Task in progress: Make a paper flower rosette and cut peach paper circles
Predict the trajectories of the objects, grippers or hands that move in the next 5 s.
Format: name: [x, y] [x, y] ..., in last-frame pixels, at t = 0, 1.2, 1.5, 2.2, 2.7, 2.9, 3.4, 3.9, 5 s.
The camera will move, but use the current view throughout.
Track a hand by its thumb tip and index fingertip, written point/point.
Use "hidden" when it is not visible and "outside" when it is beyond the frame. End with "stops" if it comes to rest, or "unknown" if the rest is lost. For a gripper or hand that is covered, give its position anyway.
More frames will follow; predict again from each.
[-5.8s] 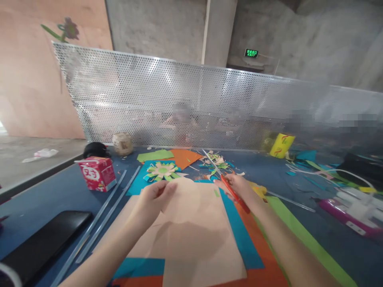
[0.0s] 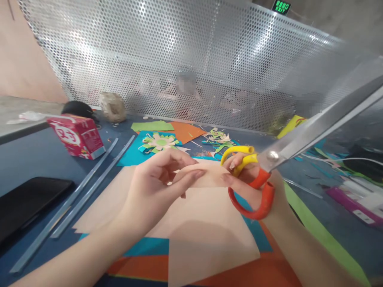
scissors with red and yellow handles: [269, 162] [264, 173] [253, 181] [240, 162] [228, 164] [223, 168] [244, 155] [245, 153] [239, 162]
peach paper circle: [202, 175] [199, 190] [199, 195] [197, 181] [196, 185] [194, 185] [201, 174] [199, 173] [190, 160]
left hand: [200, 171]/[194, 171] [205, 193]/[208, 199] [207, 201]/[200, 212] [201, 187]/[190, 196] [199, 195]/[183, 197] [199, 196]/[183, 200] [197, 188]/[182, 195] [200, 188]/[187, 192] [206, 173]/[195, 190]
right hand: [221, 176]/[231, 171] [216, 185]/[227, 181] [211, 192]/[221, 187] [210, 182]/[219, 175] [207, 185]/[214, 176] [204, 189]/[211, 180] [218, 177]/[228, 167] [214, 174]/[226, 166] [203, 183]/[215, 178]

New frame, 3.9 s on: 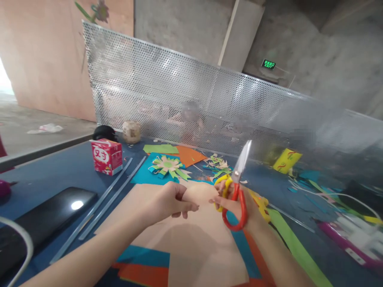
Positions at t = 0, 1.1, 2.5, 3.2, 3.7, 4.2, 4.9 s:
scissors with red and yellow handles: [236, 181] [231, 188] hidden [215, 210] [214, 209] stops
peach paper circle: [200, 194] [194, 182] [180, 172] [176, 171] stops
left hand: [200, 207]/[190, 210] [206, 194]/[197, 207] [191, 178]/[191, 180] [189, 178]/[189, 176] stops
right hand: [212, 196]/[222, 190] [203, 202]/[213, 199] unknown

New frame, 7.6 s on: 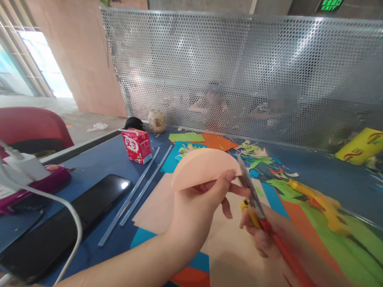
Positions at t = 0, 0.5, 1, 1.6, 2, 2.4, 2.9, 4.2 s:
peach paper circle: [206, 167] [206, 168] [206, 167] [203, 164] [204, 163] [205, 163] [202, 155] [205, 162]
left hand: [236, 171]/[241, 179] [236, 172]/[241, 177] [233, 168]/[240, 177] [231, 167]/[236, 174] [228, 167]/[238, 180] [229, 168]/[240, 182] [218, 161]/[221, 184] [227, 164]/[225, 169]
right hand: [243, 218]/[244, 230] [246, 218]/[245, 230] [240, 221]/[247, 233] [251, 222]/[254, 236] [245, 220]/[254, 235] [242, 223]/[254, 237] [240, 225]/[256, 236] [245, 219]/[253, 232]

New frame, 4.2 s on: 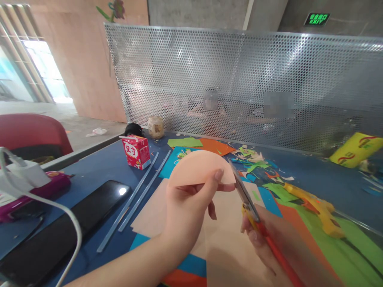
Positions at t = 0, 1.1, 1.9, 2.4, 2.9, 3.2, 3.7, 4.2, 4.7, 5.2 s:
right hand: [240, 222]/[248, 236] [240, 224]/[254, 238] [239, 225]/[253, 236] [240, 223]/[255, 236] [241, 224]/[255, 236] [240, 225]/[249, 234] [244, 221]/[249, 237] [247, 219]/[254, 240] [239, 223]/[257, 239] [241, 223]/[257, 238]

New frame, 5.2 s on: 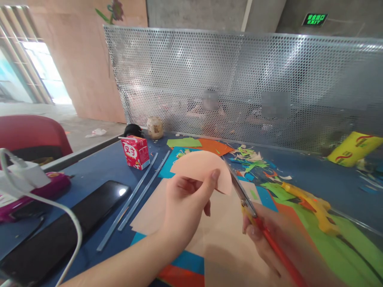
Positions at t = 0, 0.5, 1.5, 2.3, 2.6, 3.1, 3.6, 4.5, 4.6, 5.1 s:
left hand: [217, 170]/[214, 179] [209, 168]/[207, 178] [216, 173]/[210, 188] [217, 169]/[213, 186] [217, 169]/[212, 187] [218, 172]/[216, 190] [212, 169]/[211, 188] stops

